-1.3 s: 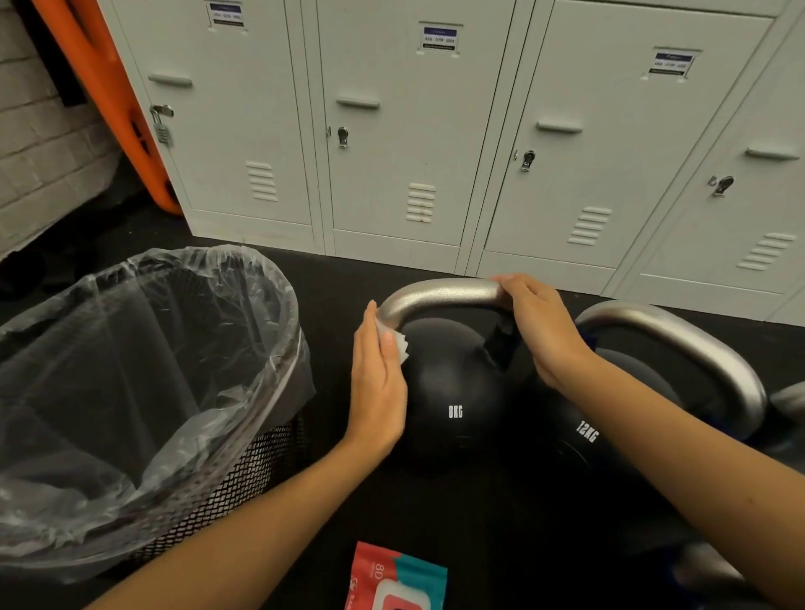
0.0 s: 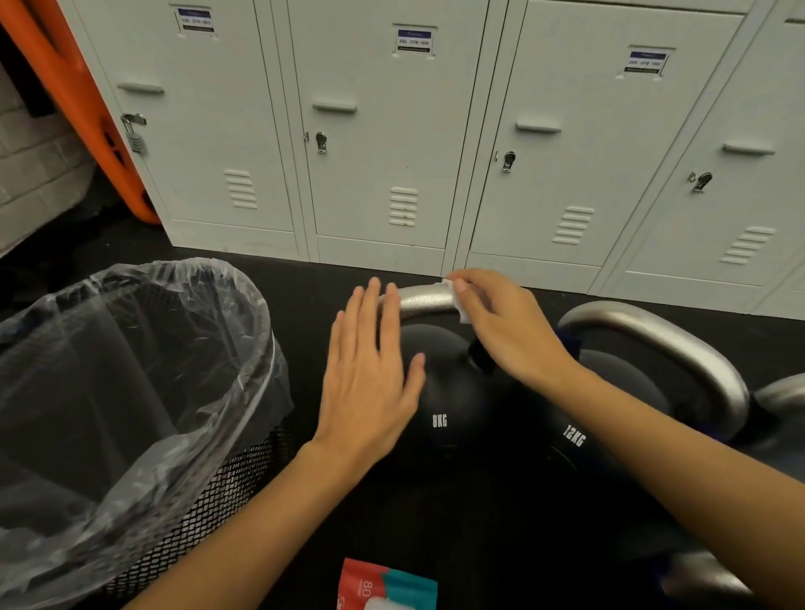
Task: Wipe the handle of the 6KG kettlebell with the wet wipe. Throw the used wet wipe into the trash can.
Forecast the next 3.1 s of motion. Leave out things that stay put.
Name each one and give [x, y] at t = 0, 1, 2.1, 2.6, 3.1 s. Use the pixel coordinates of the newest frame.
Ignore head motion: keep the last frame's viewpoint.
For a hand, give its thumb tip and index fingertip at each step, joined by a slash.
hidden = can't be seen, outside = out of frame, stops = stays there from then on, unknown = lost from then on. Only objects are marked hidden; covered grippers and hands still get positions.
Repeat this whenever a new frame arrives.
white wet wipe: [459, 302] [500, 314] [350, 331] [390, 357] [191, 294]
left hand: [417, 350]/[385, 286] [421, 389]/[345, 300] [380, 416]/[340, 363] [379, 407]/[375, 363] [174, 314]/[184, 290]
right hand: [459, 278]/[444, 279] [506, 313]/[482, 312] [345, 320]/[345, 316] [422, 357]/[388, 370] [172, 307]/[169, 287]

